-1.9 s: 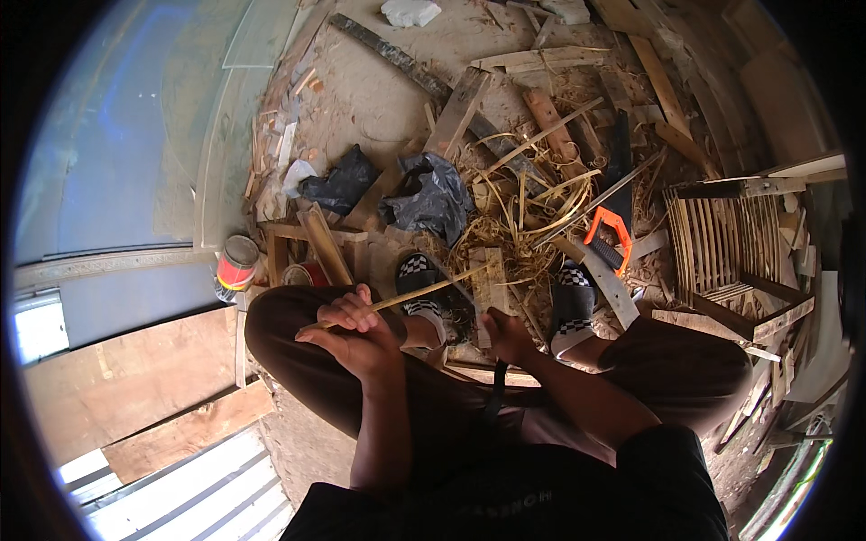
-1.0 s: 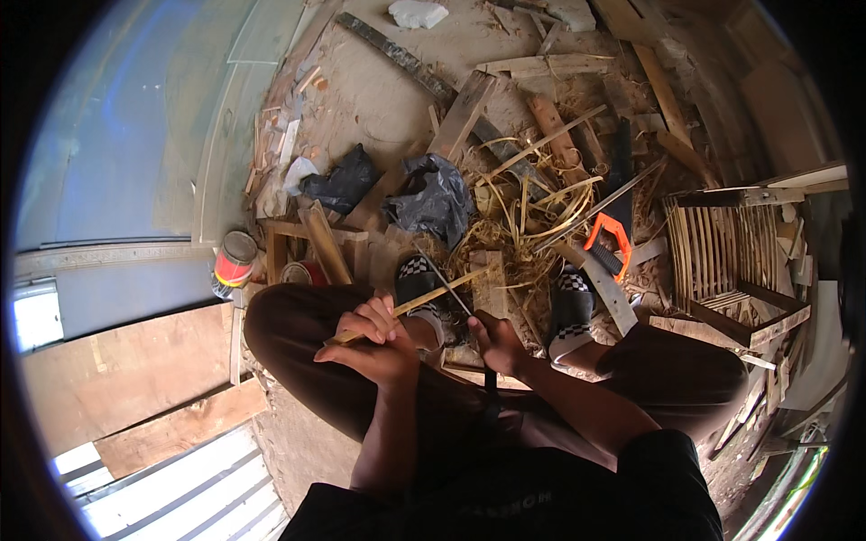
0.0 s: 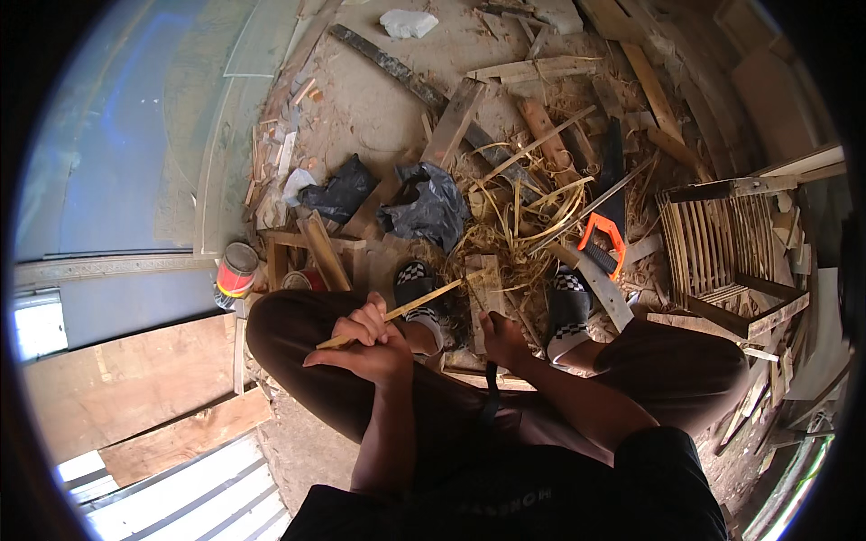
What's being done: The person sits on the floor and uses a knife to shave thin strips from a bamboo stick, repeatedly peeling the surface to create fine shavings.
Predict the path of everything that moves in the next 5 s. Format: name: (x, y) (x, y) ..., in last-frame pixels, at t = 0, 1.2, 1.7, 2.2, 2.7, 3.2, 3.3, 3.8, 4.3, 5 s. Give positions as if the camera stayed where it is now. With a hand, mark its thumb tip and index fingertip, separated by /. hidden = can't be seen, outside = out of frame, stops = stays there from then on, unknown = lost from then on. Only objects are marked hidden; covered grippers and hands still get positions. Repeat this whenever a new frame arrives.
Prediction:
long knife with wooden handle: (475, 298) (492, 291) (482, 293) (487, 293) (487, 293) (489, 289) (454, 289) (443, 291) (463, 291) (480, 293)
left hand: (301, 367)/(364, 346) (299, 359)/(362, 343) (306, 361)/(369, 343) (298, 352)/(357, 335) (299, 345)/(355, 334) (301, 343)/(354, 335) (300, 345)/(353, 337) (309, 333)/(350, 319) (313, 337)/(356, 324) (302, 337)/(347, 325)
right hand: (480, 316)/(486, 325) (498, 310)/(501, 329) (486, 309)/(487, 324) (490, 308)/(491, 318) (491, 308)/(494, 322) (492, 308)/(498, 319) (475, 318)/(480, 326) (466, 323)/(468, 324) (478, 310)/(484, 324) (487, 309)/(489, 320)

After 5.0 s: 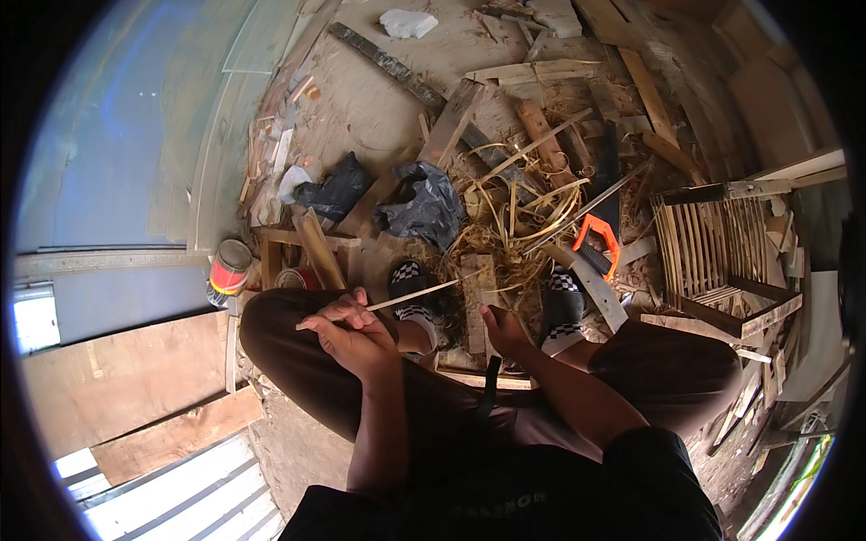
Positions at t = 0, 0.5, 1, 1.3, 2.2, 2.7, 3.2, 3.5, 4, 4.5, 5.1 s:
thin bamboo stick: (392, 302) (396, 305) (390, 308) (389, 306) (348, 116) (343, 125) (322, 145) (332, 138) (340, 135) (334, 183) (361, 330)
long knife with wooden handle: (475, 292) (449, 281) (486, 291) (493, 289) (654, 85) (632, 59) (619, 50) (615, 46) (599, 50) (560, 86) (513, 272)
left hand: (299, 330)/(344, 319) (300, 333)/(343, 323) (302, 332)/(345, 322) (300, 331)/(341, 321) (199, 201)/(213, 182) (197, 183)/(207, 166) (187, 198)/(195, 187) (189, 195)/(196, 182) (184, 196)/(193, 182) (166, 236)/(193, 227) (266, 376)/(323, 373)
right hand: (482, 307)/(483, 319) (474, 311)/(479, 319) (492, 305)/(497, 319) (498, 304)/(499, 313) (614, 141)/(617, 165) (601, 107)/(585, 122) (556, 115)/(558, 119) (561, 120)/(560, 123) (568, 122)/(566, 128) (541, 132)/(545, 150) (526, 285)/(535, 303)

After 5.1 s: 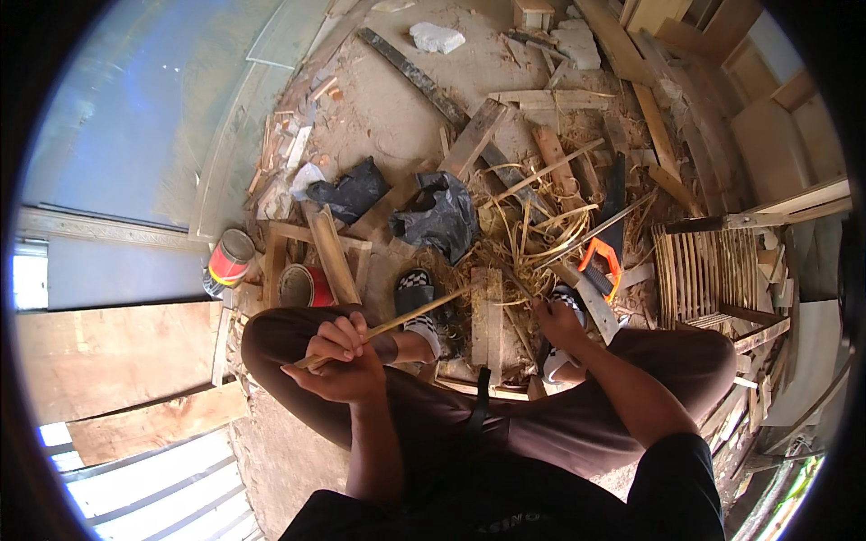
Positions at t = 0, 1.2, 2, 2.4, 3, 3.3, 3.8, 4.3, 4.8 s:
thin bamboo stick: (388, 325) (415, 331) (418, 335) (425, 332) (426, 328) (420, 332) (426, 336) (428, 341) (424, 344)
long knife with wooden handle: (522, 287) (511, 321) (509, 331) (516, 327) (520, 324) (521, 333) (511, 323) stops
left hand: (282, 364)/(344, 366) (315, 387)/(361, 388) (320, 390)/(364, 393) (327, 394)/(369, 395) (325, 390)/(369, 391) (323, 389)/(365, 390) (332, 395)/(378, 393) (339, 396)/(380, 395) (343, 394)/(377, 400)
right hand: (535, 301)/(541, 319) (534, 352)/(539, 363) (535, 353)/(542, 364) (538, 352)/(547, 365) (543, 349)/(552, 363) (541, 353)/(550, 365) (534, 342)/(545, 355) stops

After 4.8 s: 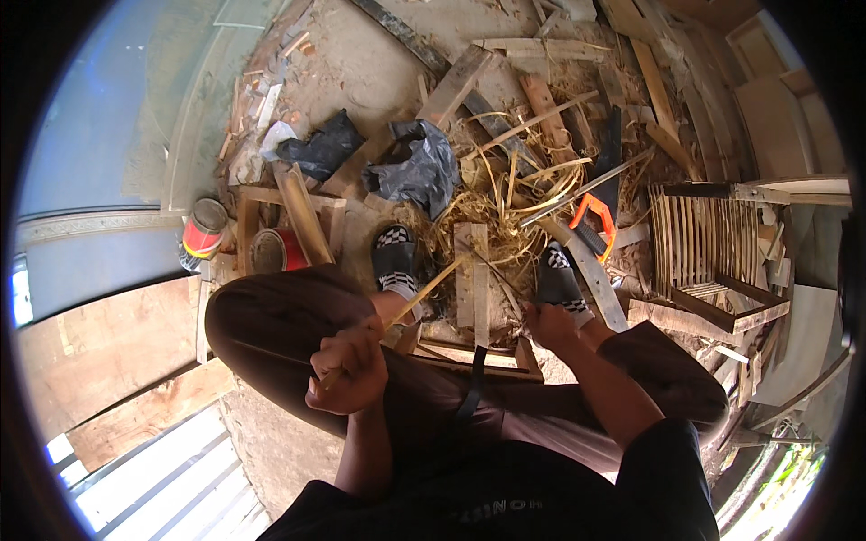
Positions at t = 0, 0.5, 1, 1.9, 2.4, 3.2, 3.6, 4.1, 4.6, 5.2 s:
thin bamboo stick: (401, 314) (353, 273) (320, 139) (334, 136) (367, 114) (496, 179) (500, 199) (504, 250) (389, 300) (408, 280)
long knife with wooden handle: (502, 280) (512, 294) (584, 140) (572, 81) (635, 80) (634, 127) (641, 136) (606, 146) (588, 177) (514, 218)
left hand: (313, 376)/(352, 378) (195, 374)/(247, 373) (142, 181)/(175, 172) (159, 171)/(180, 166) (239, 109)/(277, 96) (491, 190)/(483, 194) (490, 204)/(523, 193) (294, 401)/(428, 385) (255, 366)/(347, 360) (286, 303)/(365, 323)
right hand: (526, 306)/(538, 318) (532, 296)/(546, 308) (561, 193)/(561, 210) (563, 154)/(566, 173) (583, 161)/(582, 164) (606, 140)/(587, 143) (607, 141)/(603, 142) (572, 147)/(570, 147) (577, 187)/(568, 193) (539, 242)/(519, 272)

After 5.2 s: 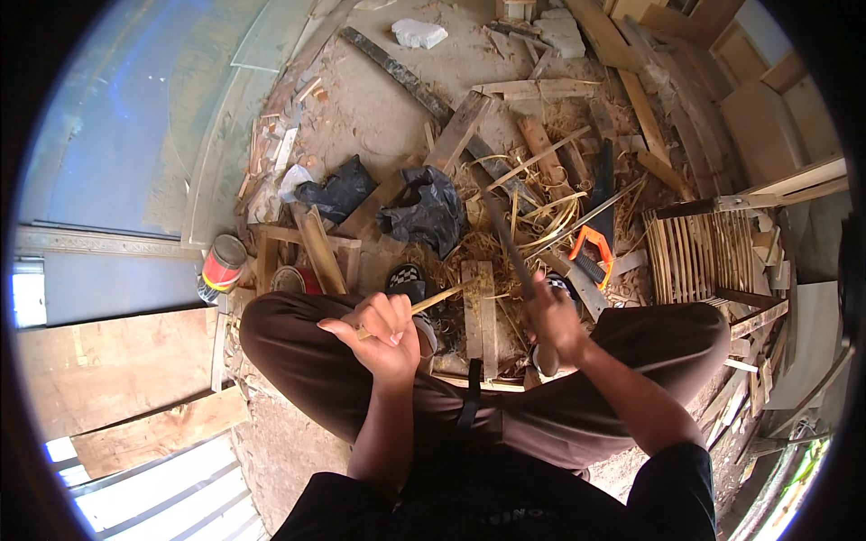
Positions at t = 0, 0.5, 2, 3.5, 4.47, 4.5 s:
thin bamboo stick: (419, 307) (407, 296) (392, 302) stops
long knife with wooden handle: (513, 253) (410, 271) (473, 292) (478, 296) (460, 281) (450, 277)
left hand: (314, 325)/(382, 345) (303, 311)/(368, 334) (307, 308)/(343, 340) (312, 308)/(347, 340) (306, 306)/(346, 339) (305, 305)/(345, 338)
right hand: (536, 272)/(520, 302) (454, 325)/(456, 338) (471, 302)/(474, 318) (480, 305)/(484, 319) stops

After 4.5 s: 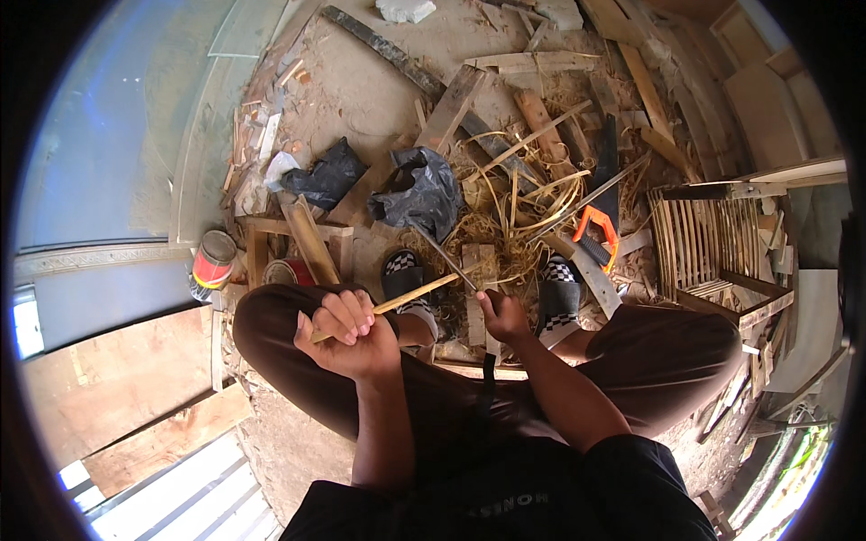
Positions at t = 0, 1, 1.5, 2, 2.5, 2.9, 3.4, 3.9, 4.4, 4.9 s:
thin bamboo stick: (394, 303) (419, 294) (413, 285) (417, 282) (414, 300) (404, 300) (426, 307) (421, 301) (412, 308) (422, 303)
long knife with wooden handle: (449, 262) (495, 276) (494, 277) (505, 276) (397, 263) (415, 269) (416, 250) (404, 251) (382, 269) (406, 258)
left hand: (296, 313)/(343, 346) (296, 325)/(370, 333) (287, 315)/(356, 320) (281, 312)/(349, 316) (302, 315)/(366, 343) (297, 315)/(355, 342) (315, 324)/(385, 347) (309, 317)/(379, 341) (308, 315)/(370, 345) (323, 304)/(384, 339)
right hand: (487, 289)/(489, 304) (493, 285)/(500, 308) (493, 291)/(497, 308) (504, 289)/(510, 307) (450, 306)/(453, 315) (453, 316)/(457, 322) (457, 301)/(467, 321) (450, 304)/(457, 316) (435, 319)/(441, 323) (448, 310)/(450, 315)

